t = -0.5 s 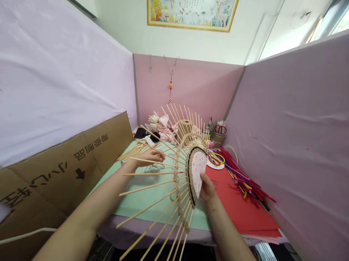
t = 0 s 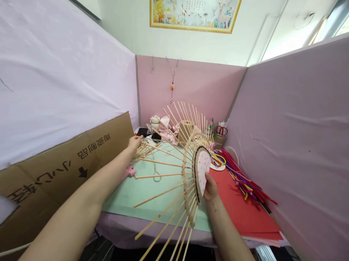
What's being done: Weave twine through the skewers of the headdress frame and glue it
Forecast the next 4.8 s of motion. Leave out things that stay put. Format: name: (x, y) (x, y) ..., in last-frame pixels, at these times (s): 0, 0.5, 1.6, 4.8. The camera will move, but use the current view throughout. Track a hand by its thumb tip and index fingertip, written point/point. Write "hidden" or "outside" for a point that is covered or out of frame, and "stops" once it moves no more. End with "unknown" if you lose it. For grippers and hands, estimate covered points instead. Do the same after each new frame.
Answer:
fan-shaped skewer headdress frame: (195, 168) (201, 166) (186, 166) (187, 162)
strand of jute twine: (155, 165) hidden (150, 159) (165, 170)

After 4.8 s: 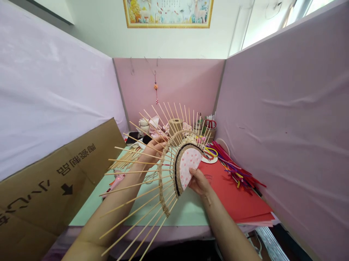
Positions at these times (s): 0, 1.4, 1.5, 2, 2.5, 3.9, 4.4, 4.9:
fan-shaped skewer headdress frame: (177, 161) (175, 164) (175, 164) (175, 164) (173, 164) (175, 165) (175, 166) (173, 167)
left hand: (169, 144)/(168, 140) (170, 141)/(166, 140) (171, 143)/(169, 141) (161, 140)/(160, 140) (162, 143)/(160, 141) (167, 153)/(167, 146) (161, 165)/(165, 161) (145, 147)/(143, 149)

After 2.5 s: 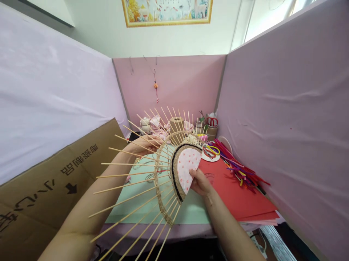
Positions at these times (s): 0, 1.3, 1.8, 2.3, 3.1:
strand of jute twine: (149, 174) (151, 175) (152, 176) (148, 172) (143, 170)
left hand: (161, 142)/(160, 140) (167, 152)/(168, 145) (161, 164)/(165, 160) (145, 147)/(144, 148) (137, 129)/(135, 129)

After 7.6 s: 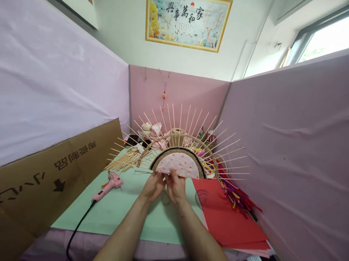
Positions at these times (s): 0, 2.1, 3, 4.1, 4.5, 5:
fan-shaped skewer headdress frame: (177, 150) (139, 138) (175, 146) (179, 148) (181, 147) (181, 146)
strand of jute twine: (166, 197) (166, 197) (160, 179) (162, 182) (163, 182) (160, 175)
left hand: (161, 171)/(163, 162) (143, 162)/(145, 160) (150, 165)/(146, 163) (170, 137)/(169, 132) (172, 142)/(165, 133) (183, 168)/(183, 170)
right hand: (172, 168)/(175, 166) (174, 176)/(171, 171) (185, 164)/(188, 156) (188, 166)/(189, 157) (191, 164)/(192, 156) (192, 164)/(191, 157)

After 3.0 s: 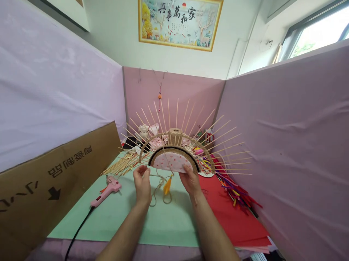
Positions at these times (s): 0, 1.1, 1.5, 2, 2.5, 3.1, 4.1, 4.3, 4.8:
fan-shaped skewer headdress frame: (173, 147) (177, 148) (179, 147) (179, 146) (203, 131) (213, 111) (224, 90) (209, 116) (189, 140)
strand of jute twine: (160, 181) (161, 185) (162, 185) (158, 178) (165, 183) (161, 189) (151, 125) (152, 167) (159, 174)
left hand: (149, 167)/(145, 166) (167, 138)/(166, 134) (169, 143)/(162, 134) (182, 169)/(182, 171) (165, 161)/(164, 163) (157, 193)/(157, 189) (135, 132)/(137, 133) (135, 153)/(136, 151) (112, 199)/(104, 197)
right hand: (184, 165)/(186, 156) (187, 166)/(187, 158) (190, 164)/(191, 156) (191, 164)/(190, 157) (210, 152)/(216, 145) (223, 132)/(227, 127) (237, 116)/(248, 108) (221, 137)/(226, 131) (199, 158)/(202, 153)

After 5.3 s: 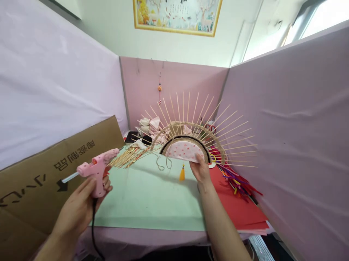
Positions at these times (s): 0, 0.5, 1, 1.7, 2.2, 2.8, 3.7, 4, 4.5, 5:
pink hot glue gun: (98, 168) (150, 138) (154, 136) (154, 135) (154, 135) (148, 137) (150, 138) (149, 138) (149, 138) (121, 144)
left hand: (101, 178)/(102, 180) (155, 142)/(156, 147) (160, 138)/(158, 146) (160, 138)/(159, 145) (160, 138)/(160, 146) (155, 139)/(156, 145) (156, 140)/(157, 147) (156, 140)/(156, 146) (156, 139)/(156, 147) (129, 147)/(126, 153)

